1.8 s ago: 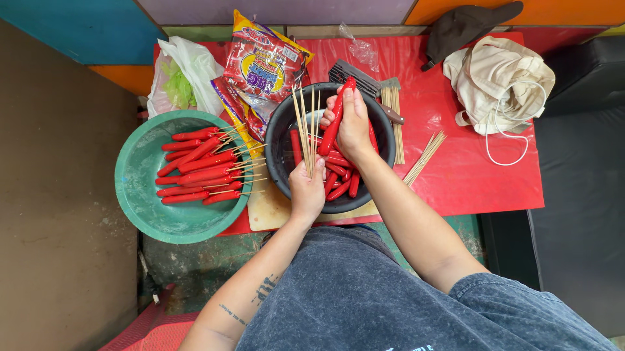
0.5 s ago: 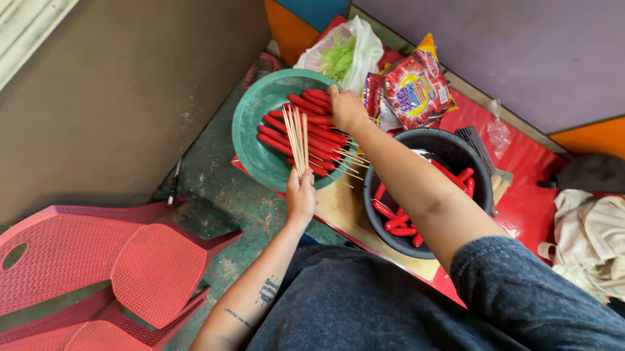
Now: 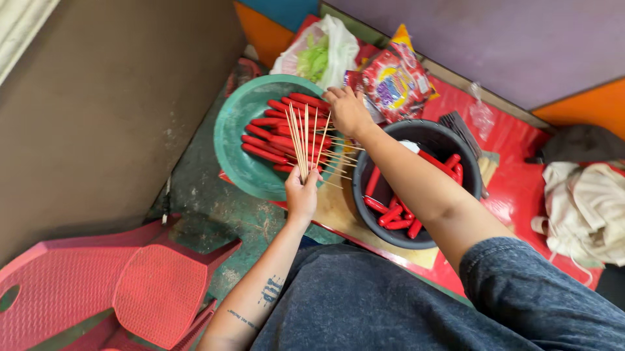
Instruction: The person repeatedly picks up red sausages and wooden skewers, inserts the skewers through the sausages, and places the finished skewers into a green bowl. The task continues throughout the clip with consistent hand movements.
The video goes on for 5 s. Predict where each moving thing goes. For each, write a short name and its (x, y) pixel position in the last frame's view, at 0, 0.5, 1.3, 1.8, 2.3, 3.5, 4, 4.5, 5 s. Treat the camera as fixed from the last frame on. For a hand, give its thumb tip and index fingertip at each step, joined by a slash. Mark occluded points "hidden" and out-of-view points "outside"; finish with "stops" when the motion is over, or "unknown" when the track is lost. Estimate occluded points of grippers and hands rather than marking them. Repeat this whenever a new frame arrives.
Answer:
bundle of wooden skewers: (302, 146) (370, 153) (393, 161) (415, 171) (421, 170) (432, 171) (434, 170) (433, 175) (430, 170)
red sausage: hidden (396, 170) (431, 164) (508, 155) (515, 154) (492, 168) (481, 174) (494, 169) (480, 171)
single wooden skewer: (321, 141) (391, 158) (413, 177) (439, 182) (440, 182) (435, 193) (434, 196) (439, 195) (431, 198)
left hand: (316, 167)/(316, 167) (373, 182)/(372, 178) (396, 190)/(392, 188) (408, 198)/(411, 197) (413, 198)/(416, 196) (424, 199)/(426, 201) (428, 198)/(428, 201) (425, 200)/(423, 207) (427, 198)/(427, 203)
right hand: (336, 111)/(326, 95) (383, 177)/(378, 179) (420, 169)/(417, 167) (491, 158)/(491, 152) (489, 162)/(498, 150) (518, 155)/(507, 154) (505, 160)/(494, 156) (520, 155)/(507, 152) (502, 156)/(489, 154)

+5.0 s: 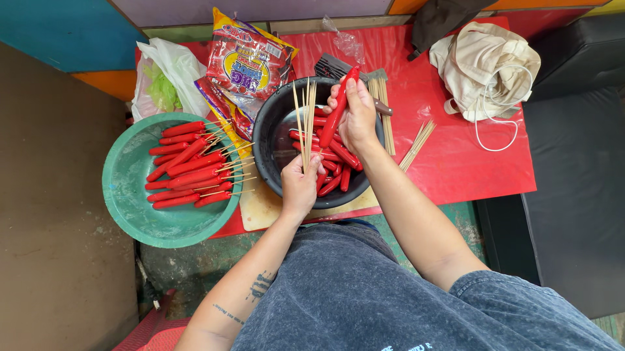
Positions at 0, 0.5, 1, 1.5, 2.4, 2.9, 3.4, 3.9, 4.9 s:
bundle of wooden skewers: (306, 129) (303, 127) (233, 155) (172, 193) (252, 151) (278, 145) (286, 142) (302, 143) (315, 136)
red sausage: (339, 107) (334, 111) (251, 104) (157, 131) (185, 135) stops
red sausage: hidden hidden hidden hidden hidden (307, 185) (324, 136) (362, 89) (370, 84)
single wooden skewer: (320, 154) (318, 156) (300, 161) (221, 117) (217, 124) hidden hidden hidden hidden
single wooden skewer: hidden hidden hidden hidden (268, 140) (297, 137) (311, 132) (326, 143) (333, 141)
left hand: (318, 156)/(322, 160) (316, 154)/(321, 158) (250, 173)/(260, 175) (198, 208)/(201, 204) (270, 176)/(268, 169) (291, 171)/(291, 167) (298, 169)/(300, 169) (309, 173)/(312, 172) (317, 167)/(323, 166)
right hand: (353, 79)/(344, 83) (349, 83)/(338, 85) (256, 120)/(253, 101) (197, 130)/(176, 120) (301, 157)/(296, 151) (314, 182)/(313, 177) (328, 134)/(320, 130) (361, 91)/(361, 83) (359, 95)/(368, 77)

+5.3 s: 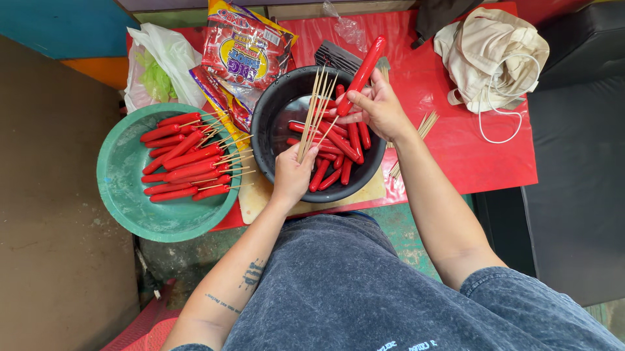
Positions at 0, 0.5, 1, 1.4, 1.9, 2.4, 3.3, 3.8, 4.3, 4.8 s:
bundle of wooden skewers: (314, 115) (317, 117) (317, 113) (317, 108) (320, 111) (317, 112) (253, 125) (171, 180) (172, 176) (272, 130)
red sausage: (361, 76) (360, 80) (347, 89) (343, 94) (352, 86) (343, 103) (284, 79) (161, 121) (183, 121) (183, 121)
single wooden skewer: (327, 134) (330, 134) (326, 136) (327, 137) (330, 135) (326, 145) (314, 154) (219, 108) (213, 109) hidden
single wooden skewer: hidden hidden hidden hidden hidden hidden hidden hidden (187, 156) (292, 116)
left hand: (316, 147)/(319, 150) (320, 149)/(324, 150) (322, 144)/(327, 144) (326, 139)/(330, 144) (325, 143)/(329, 147) (326, 142)/(329, 148) (268, 151)/(280, 151) (205, 199)/(205, 196) (205, 193)/(205, 187) (288, 159)/(288, 155)
right hand: (351, 93)/(357, 62) (381, 48)/(369, 49) (360, 60)/(351, 61) (356, 66)/(347, 67) (367, 58)/(358, 59) (356, 76)/(348, 76) (277, 92)/(274, 76) (188, 132)/(166, 126) (196, 136)/(176, 133) (320, 149)/(307, 144)

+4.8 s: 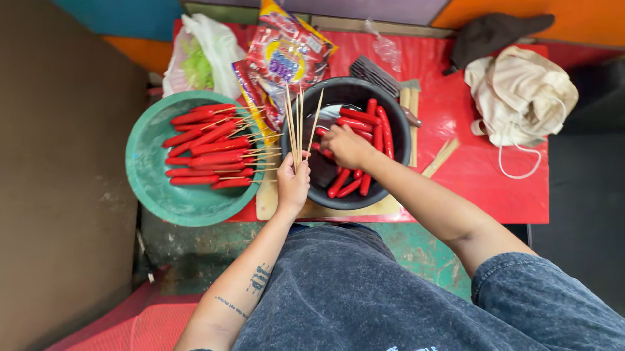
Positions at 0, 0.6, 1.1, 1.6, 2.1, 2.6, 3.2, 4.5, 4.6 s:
bundle of wooden skewers: (295, 132) (327, 127) (330, 138) (331, 140) (337, 138) (342, 133) (346, 134) (358, 121) (361, 120)
red sausage: hidden (344, 170) (392, 96) (405, 84) (403, 90) (398, 92) (398, 93) (397, 99) (400, 101)
single wooden skewer: (315, 121) (348, 123) (352, 144) (356, 141) (356, 144) (356, 145) (360, 146) (370, 146) (372, 146)
left hand: (307, 162)/(307, 158) (332, 156)/(335, 154) (335, 168)/(338, 169) (333, 169)/(335, 172) (339, 166)/(341, 170) (343, 161)/(346, 165) (347, 164)/(349, 167) (365, 154)/(369, 156) (367, 155)/(371, 157)
right hand: (336, 157)/(324, 150) (338, 176)/(336, 169) (386, 104)/(382, 100) (396, 95)/(393, 88) (391, 104)/(389, 94) (386, 107)/(383, 101) (416, 73)/(404, 76) (414, 84)/(399, 87) (427, 78)/(406, 79)

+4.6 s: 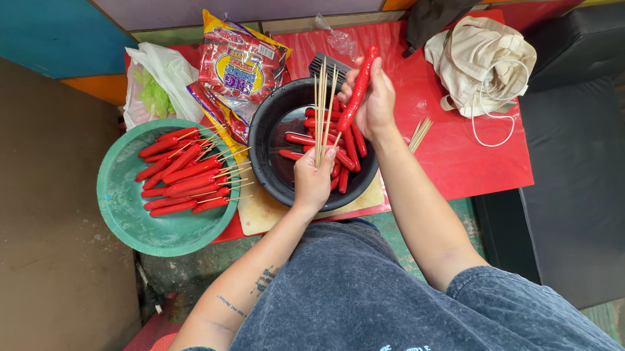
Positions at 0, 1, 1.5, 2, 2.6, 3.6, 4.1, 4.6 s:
bundle of wooden skewers: (322, 115) (317, 125) (314, 120) (317, 116) (306, 118) (146, 191) (149, 195) (265, 142)
red sausage: (358, 90) (342, 105) (338, 110) (346, 105) (331, 109) (168, 163) (154, 176) (185, 164)
single wooden skewer: (338, 139) (329, 154) (326, 157) (330, 154) (321, 155) (236, 144) hidden hidden
single wooden skewer: hidden hidden hidden hidden hidden (157, 175) (160, 182) (280, 134)
left hand: (333, 150)/(338, 151) (328, 159)/(335, 163) (327, 154)/(333, 163) (329, 153)/(336, 157) (319, 154)/(327, 157) (180, 212)/(180, 203) (186, 216)/(182, 206) (278, 174)/(280, 167)
right hand: (381, 62)/(361, 66) (364, 69)/(350, 76) (356, 76)/(343, 82) (364, 69)/(351, 76) (349, 73)/(332, 75) (191, 165)/(174, 163) (188, 173)/(168, 170) (322, 169)/(313, 166)

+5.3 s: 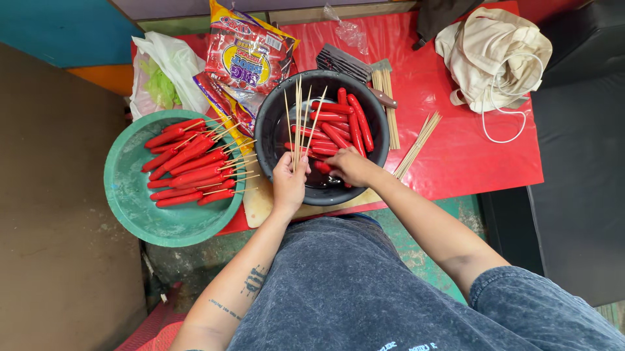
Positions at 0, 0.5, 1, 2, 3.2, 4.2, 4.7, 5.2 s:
bundle of wooden skewers: (297, 127) (305, 131) (307, 134) (306, 136) (308, 130) (324, 125) (316, 126) (318, 124)
red sausage: (329, 170) (360, 95) (372, 75) (370, 73) (380, 65) (371, 83) (353, 89) (347, 101)
single wooden skewer: (315, 121) (323, 135) (326, 129) (325, 135) (327, 128) (332, 138) (325, 144) (328, 150)
left hand: (305, 157)/(308, 159) (310, 160)/(310, 163) (308, 164)/(311, 157) (307, 167)/(311, 162) (306, 160)/(309, 156) (320, 155)/(325, 152) (317, 157)/(324, 155) (326, 157)/(334, 158)
right hand: (332, 175)/(325, 164) (353, 100)/(360, 82) (368, 75)/(365, 73) (355, 85)/(359, 69) (361, 76)/(367, 64) (402, 49)/(377, 52) (371, 56)/(357, 65) (361, 70)/(349, 76)

